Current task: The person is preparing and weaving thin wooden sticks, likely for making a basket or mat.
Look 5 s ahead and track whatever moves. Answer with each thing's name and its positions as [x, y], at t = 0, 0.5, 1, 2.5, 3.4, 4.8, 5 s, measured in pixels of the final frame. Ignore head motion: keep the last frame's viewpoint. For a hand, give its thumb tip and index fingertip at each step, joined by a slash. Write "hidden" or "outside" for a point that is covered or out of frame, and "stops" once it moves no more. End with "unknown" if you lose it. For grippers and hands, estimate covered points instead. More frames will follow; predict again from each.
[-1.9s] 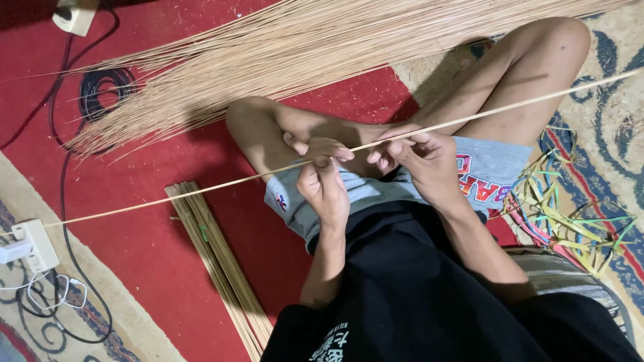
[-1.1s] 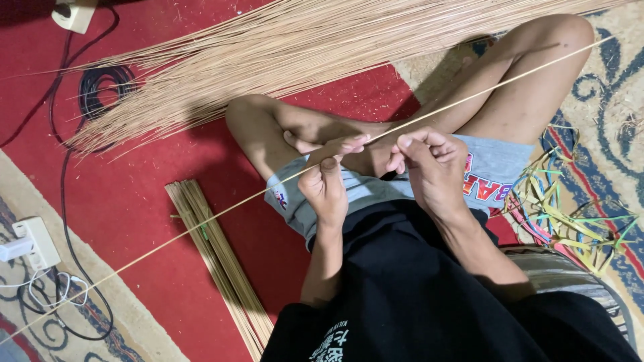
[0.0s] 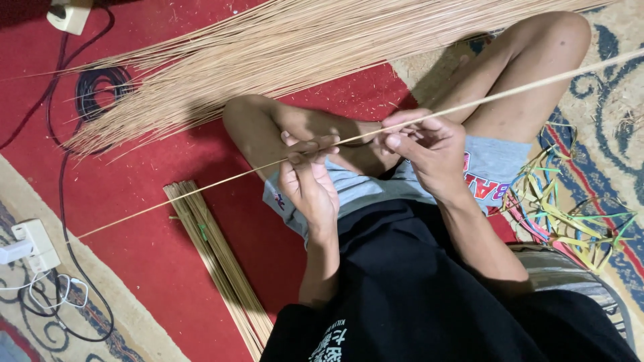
long thin wooden stick: [347, 141] [321, 185] [325, 149] [318, 154] [320, 151] [288, 163] [285, 153]
left hand: [293, 153]/[317, 149] [375, 154]/[381, 157] [318, 144]/[338, 143] [324, 146]/[338, 145] [332, 142]/[342, 139] [330, 142]/[347, 147] [311, 139]/[327, 138]
right hand: [384, 139]/[386, 117] [423, 110]/[397, 136] [389, 142]/[386, 129] [392, 133]/[387, 126] [408, 120]/[401, 124] [427, 93]/[388, 118] [430, 96]/[414, 105]

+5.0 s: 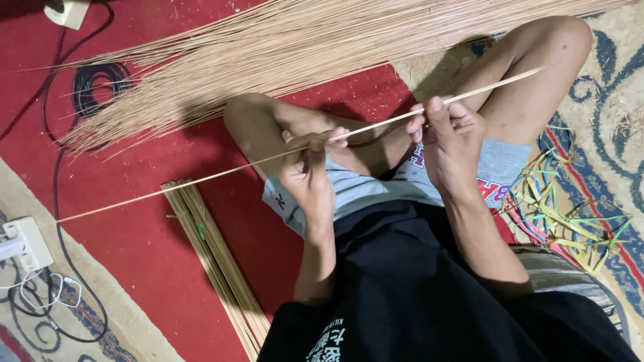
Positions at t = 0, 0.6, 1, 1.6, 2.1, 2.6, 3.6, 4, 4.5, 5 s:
long thin wooden stick: [287, 153] [283, 157] [279, 167] [273, 170] [267, 157] [264, 165] [257, 175] [255, 164] [247, 162] [248, 180]
left hand: [314, 139]/[329, 138] [327, 140]/[343, 141] [337, 139]/[349, 142] [333, 140]/[346, 145] [320, 140]/[337, 139] [339, 139]/[346, 139] [343, 140]/[346, 139] [342, 136]/[347, 134] [337, 135]/[341, 134] [344, 138]/[349, 136]
right hand: [432, 98]/[416, 106] [385, 137]/[379, 137] [393, 128]/[386, 130] [420, 113]/[416, 116] [405, 124]/[401, 119] [404, 126]/[393, 121] [420, 121]/[414, 127] [371, 157]/[373, 170] [382, 179]/[387, 189] [394, 136]/[383, 124]

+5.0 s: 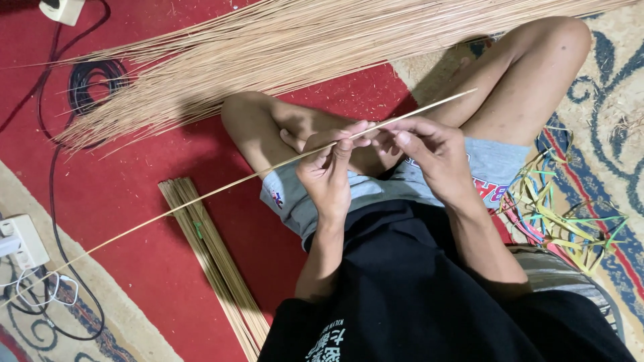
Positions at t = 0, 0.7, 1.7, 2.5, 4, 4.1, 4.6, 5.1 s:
long thin wooden stick: [247, 178] [266, 175] [280, 163] [290, 156] [306, 119] [306, 115] [305, 120] [303, 126]
left hand: [344, 136]/[349, 135] [341, 136]/[364, 131] [340, 137]/[363, 134] [343, 136]/[362, 129] [373, 117]/[379, 115] [370, 115]/[378, 115] [386, 121]/[387, 121] [379, 124]/[379, 117]
right hand: [394, 135]/[383, 123] [406, 118]/[400, 126] [365, 168]/[367, 175] [417, 131]/[418, 75] [501, 100]/[489, 105] [498, 100]/[482, 113] [495, 103]/[481, 112] [491, 106]/[479, 115]

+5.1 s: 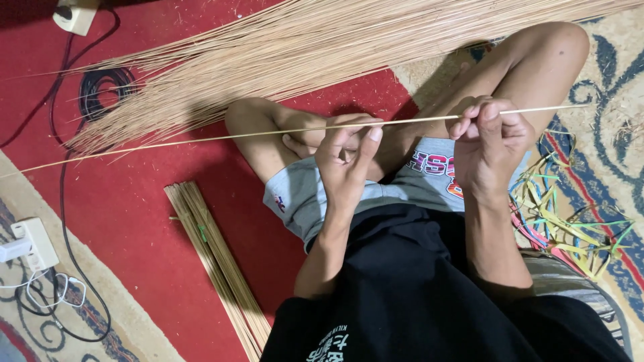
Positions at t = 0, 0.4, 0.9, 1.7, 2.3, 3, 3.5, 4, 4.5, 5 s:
long thin wooden stick: [302, 130] [290, 118] [291, 132] [260, 161] [253, 178] [250, 172] [252, 169] [252, 168] [253, 169] [256, 175]
left hand: [376, 128]/[375, 121] [367, 125]/[369, 125] [393, 139]/[373, 99] [354, 133]/[378, 130] [348, 137]/[366, 135] [333, 133]/[350, 129] [336, 133]/[353, 130] [332, 133]/[348, 130] [335, 133]/[350, 128] [346, 130]/[365, 130]
right hand: [487, 109]/[476, 118] [469, 122]/[454, 123] [473, 104]/[461, 112] [429, 125]/[419, 124] [442, 109]/[437, 114] [420, 129]/[418, 118] [433, 112]/[427, 116] [392, 150]/[392, 157] [443, 103]/[437, 75] [427, 102]/[420, 110]

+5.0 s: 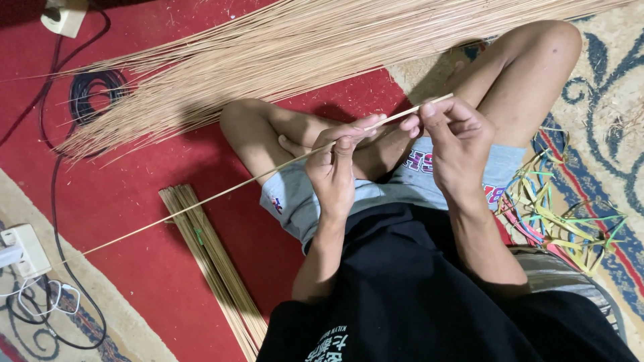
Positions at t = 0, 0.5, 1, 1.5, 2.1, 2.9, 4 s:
left hand: [343, 132]/[362, 132] [351, 131]/[369, 128] [350, 135]/[359, 132] [345, 142]/[357, 138] [335, 141]/[353, 139] [342, 141]/[360, 139] [365, 146]/[378, 152]
right hand: [424, 102]/[417, 111] [415, 112]/[405, 121] [417, 107]/[408, 115] [416, 115]/[408, 126] [413, 123]/[410, 115] [396, 131]/[395, 131] [445, 106]/[434, 139]

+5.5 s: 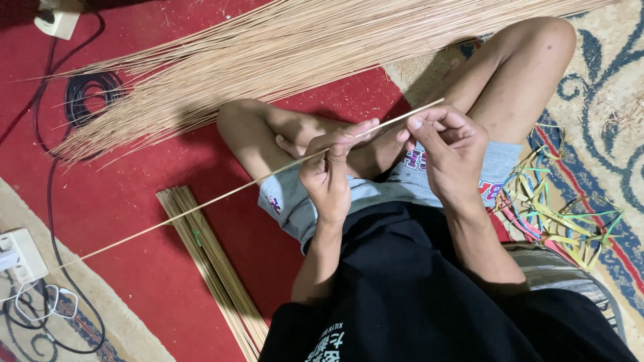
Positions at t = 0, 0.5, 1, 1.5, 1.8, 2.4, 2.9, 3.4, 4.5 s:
long thin wooden stick: [250, 184] [247, 176] [250, 177] [247, 171] [253, 176] [262, 162] [254, 165] [237, 172] [238, 167]
left hand: [340, 138]/[358, 136] [330, 139]/[346, 136] [324, 137]/[337, 133] [334, 136]/[346, 129] [345, 139]/[352, 128] [343, 139]/[352, 143] [330, 134]/[351, 117] [329, 136]/[343, 130] [330, 131]/[343, 124]
right hand: [411, 116]/[412, 117] [388, 157]/[390, 158] [381, 182]/[380, 183] [408, 108]/[393, 98] [413, 100]/[403, 106] [436, 91]/[426, 98] [425, 99]/[418, 107] [410, 112]/[403, 110] [401, 111]/[397, 111]

